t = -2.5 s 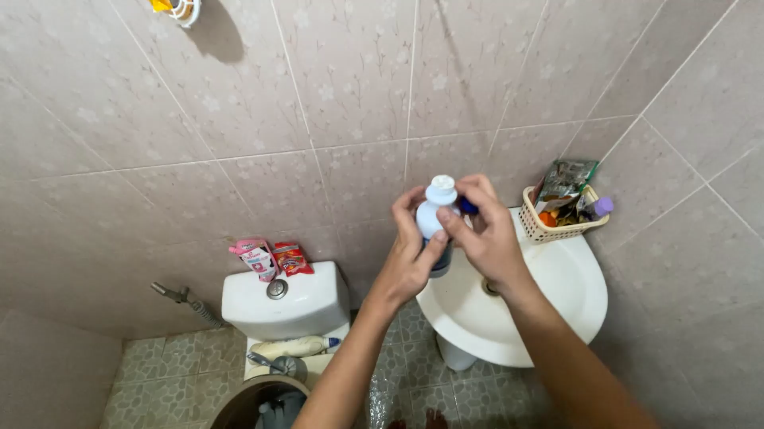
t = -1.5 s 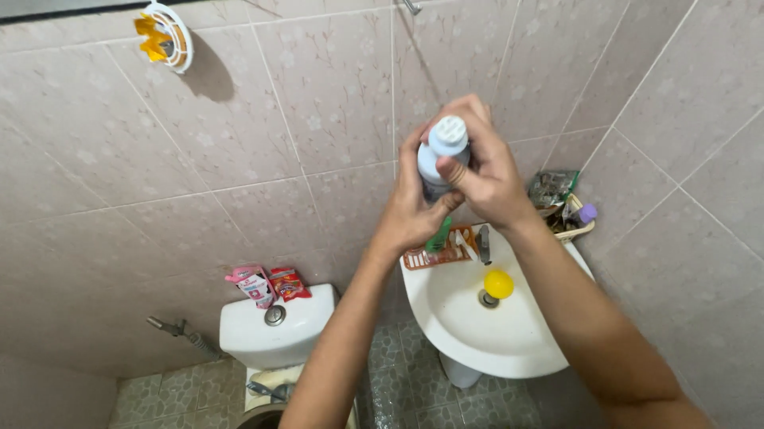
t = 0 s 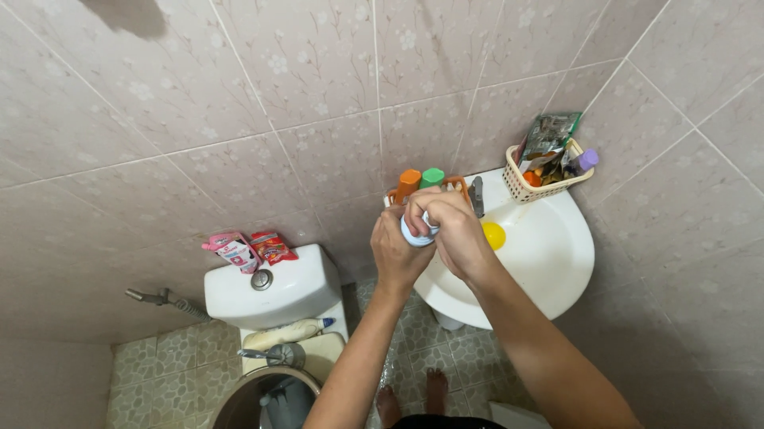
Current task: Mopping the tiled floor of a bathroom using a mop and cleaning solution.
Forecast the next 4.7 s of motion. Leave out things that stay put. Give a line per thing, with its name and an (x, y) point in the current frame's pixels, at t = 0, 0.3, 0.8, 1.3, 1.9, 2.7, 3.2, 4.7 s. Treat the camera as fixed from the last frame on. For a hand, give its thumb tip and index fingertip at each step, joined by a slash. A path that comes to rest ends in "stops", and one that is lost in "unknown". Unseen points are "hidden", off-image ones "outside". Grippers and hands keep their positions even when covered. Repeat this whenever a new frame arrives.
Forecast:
pale blue cleaner bottle: (417, 230) (429, 231) (437, 233) (415, 235) (396, 235) (402, 281) (421, 280) (435, 296)
small dark blue bottle cap: hidden hidden (471, 209) (448, 182) (457, 156) stops
left hand: (435, 223)/(407, 213) (448, 230)/(421, 216) (451, 240)/(429, 219) (432, 238)/(406, 226) (420, 239)/(389, 232) (377, 283)/(384, 287) (366, 304)/(375, 314) (374, 314)/(380, 322)
right hand: (428, 219)/(432, 232) (442, 224)/(447, 239) (471, 209)/(455, 200) (451, 190)/(447, 180) (460, 177)/(454, 163) (396, 285)/(411, 290) (419, 287)/(435, 281) (429, 300)/(446, 301)

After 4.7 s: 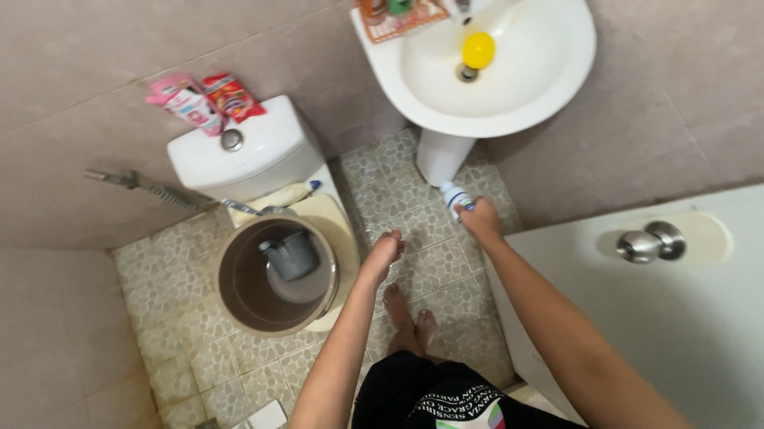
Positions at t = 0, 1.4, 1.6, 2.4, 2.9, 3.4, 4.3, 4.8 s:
pale blue cleaner bottle: (460, 203) (556, 245) (587, 263) (564, 315) (513, 367) outside outside outside
white door with metal knob: (651, 310) (651, 310) (651, 310) outside outside outside outside outside
left hand: (396, 228)/(402, 236) (558, 263)/(549, 235) (591, 285)/(581, 253) (563, 343)/(555, 300) (509, 403)/(506, 356) outside/(529, 427) outside outside
right hand: (454, 208)/(471, 207) (586, 256)/(586, 250) (643, 280)/(683, 273) (627, 347)/(662, 309) outside/(573, 396) outside outside outside

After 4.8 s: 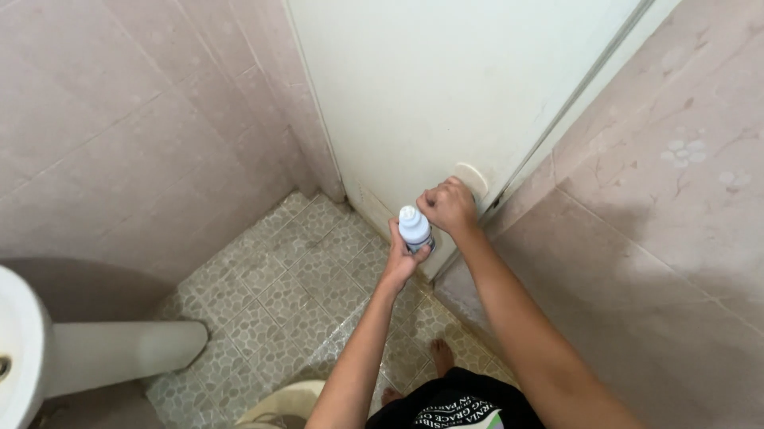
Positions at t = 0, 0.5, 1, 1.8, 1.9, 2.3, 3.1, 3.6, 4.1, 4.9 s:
pale blue cleaner bottle: (414, 230) (411, 220) (373, 229) (289, 214) (269, 213) (177, 238) (69, 283) (155, 232) (217, 230) (44, 410)
white door with metal knob: (460, 95) (451, 107) (359, 273) stops
left hand: (431, 247)/(410, 219) (425, 237)/(404, 211) (364, 237)/(374, 237) (258, 310)/(275, 301) (244, 317)/(261, 308) (178, 347)/(198, 333) (111, 400)/(138, 383) (142, 369)/(167, 353) (169, 382)/(190, 363) outside
right hand: (423, 194)/(429, 201) (428, 189)/(437, 201) (374, 261)/(374, 219) (295, 225)/(307, 210) (277, 221)/(284, 205) (187, 246)/(192, 225) (83, 286)/(85, 271) (165, 237)/(170, 222) (218, 237)/(226, 215) (68, 419)/(66, 385)

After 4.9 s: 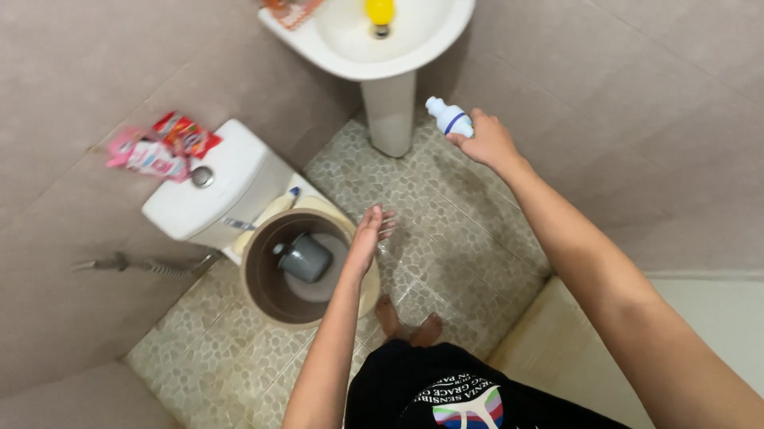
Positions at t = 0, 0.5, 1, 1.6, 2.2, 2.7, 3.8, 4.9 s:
pale blue cleaner bottle: (454, 120) (397, 128) (328, 151) outside outside outside outside outside
left hand: (375, 208)/(382, 203) (350, 189)/(360, 178) (304, 198)/(306, 176) outside/(256, 428) outside outside outside outside
right hand: (451, 141)/(471, 126) (390, 149)/(402, 118) (331, 178)/(326, 138) outside/(220, 426) outside outside outside outside

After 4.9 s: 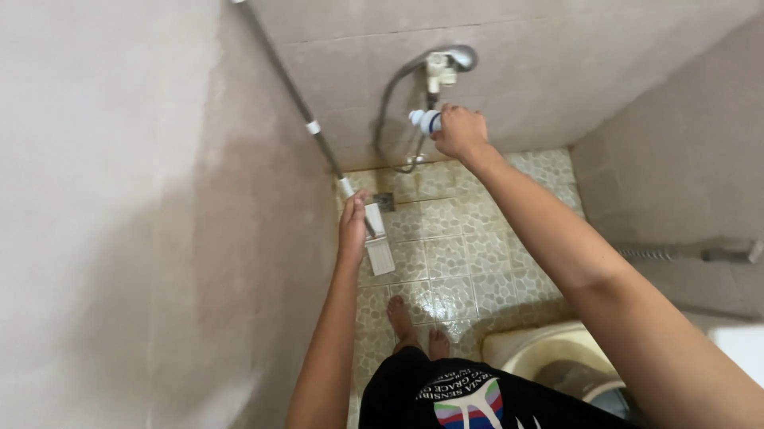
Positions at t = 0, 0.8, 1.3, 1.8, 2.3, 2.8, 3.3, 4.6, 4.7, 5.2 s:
pale blue cleaner bottle: (430, 122) (620, 168) (715, 299) outside outside outside outside outside outside outside
left hand: (357, 199)/(366, 191) (455, 179)/(463, 174) (531, 244)/(540, 242) (611, 328)/(616, 326) outside outside outside outside outside outside
right hand: (435, 137)/(447, 119) (612, 176)/(642, 169) (688, 302)/(714, 306) outside outside outside outside outside outside outside

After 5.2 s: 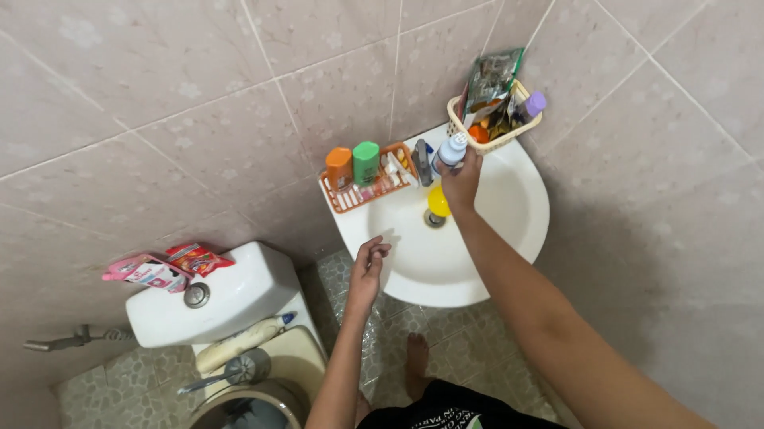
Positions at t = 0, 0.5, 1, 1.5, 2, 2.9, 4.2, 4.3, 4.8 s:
pale blue cleaner bottle: (450, 154) (395, 109) (395, 109) hidden hidden hidden hidden hidden hidden
left hand: (379, 250)/(382, 239) (370, 236)/(370, 224) (306, 403)/(301, 386) outside outside outside outside outside outside
right hand: (437, 163)/(462, 138) (415, 159)/(424, 146) (334, 277)/(330, 272) outside outside outside outside outside outside

